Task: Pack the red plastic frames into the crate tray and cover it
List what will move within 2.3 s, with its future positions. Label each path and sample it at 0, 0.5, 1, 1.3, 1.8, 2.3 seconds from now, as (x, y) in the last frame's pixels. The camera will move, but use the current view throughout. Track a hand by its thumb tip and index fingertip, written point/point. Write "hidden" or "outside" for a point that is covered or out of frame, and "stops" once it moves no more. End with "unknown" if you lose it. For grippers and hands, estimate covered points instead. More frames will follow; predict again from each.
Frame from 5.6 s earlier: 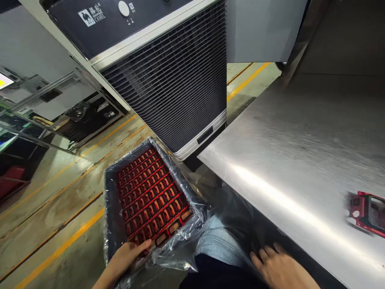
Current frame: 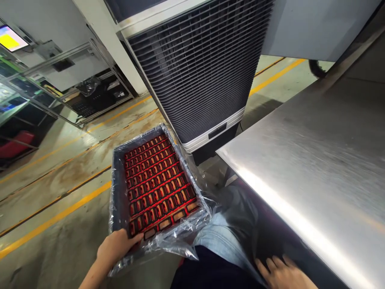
left hand: (140, 234)/(128, 246) (137, 238)/(129, 246) (133, 243)/(129, 244) (135, 240)/(130, 245) (148, 234)/(142, 243) (133, 233)/(131, 242)

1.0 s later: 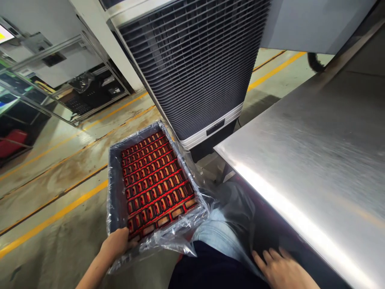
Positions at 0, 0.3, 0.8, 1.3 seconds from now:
left hand: (132, 241)/(128, 242) (133, 238)/(128, 243) (147, 232)/(141, 241) (131, 231)/(129, 240)
right hand: (267, 267)/(251, 256) (266, 262)/(250, 252) stops

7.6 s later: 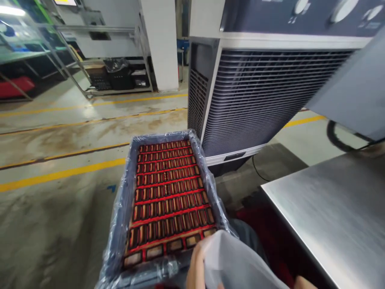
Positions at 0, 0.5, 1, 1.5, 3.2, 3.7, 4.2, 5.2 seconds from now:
white translucent cover sheet: hidden (221, 279) (187, 208) (186, 191) (191, 195) (183, 192) (175, 201) (180, 192)

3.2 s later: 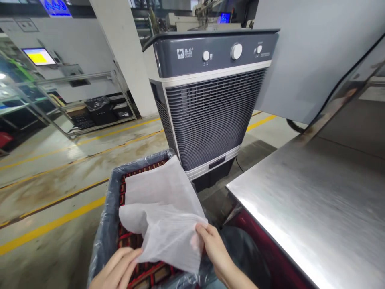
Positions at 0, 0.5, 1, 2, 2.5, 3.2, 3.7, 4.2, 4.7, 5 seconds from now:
white translucent cover sheet: (162, 213) (160, 212) (156, 223) (162, 212) (160, 209) (159, 211) (158, 214) (156, 220) stops
right hand: (192, 223)/(193, 234) (195, 225)/(192, 235) (196, 233)/(198, 240) (199, 234)/(196, 239) (201, 234)/(195, 223) (200, 231)/(195, 224) (200, 233)/(196, 230) (201, 237)/(195, 230) stops

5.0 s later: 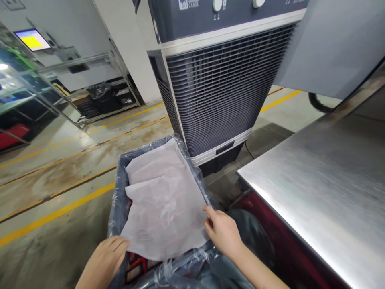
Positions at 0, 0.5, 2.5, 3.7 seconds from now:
white translucent cover sheet: (163, 203) (159, 207) (159, 196) (162, 194)
left hand: (122, 252)/(129, 250) (114, 272)/(125, 279) (143, 157)/(139, 153) (175, 235)/(175, 247)
right hand: (210, 220)/(202, 213) (209, 217)/(200, 212) (179, 267)/(191, 237) (188, 253)/(200, 244)

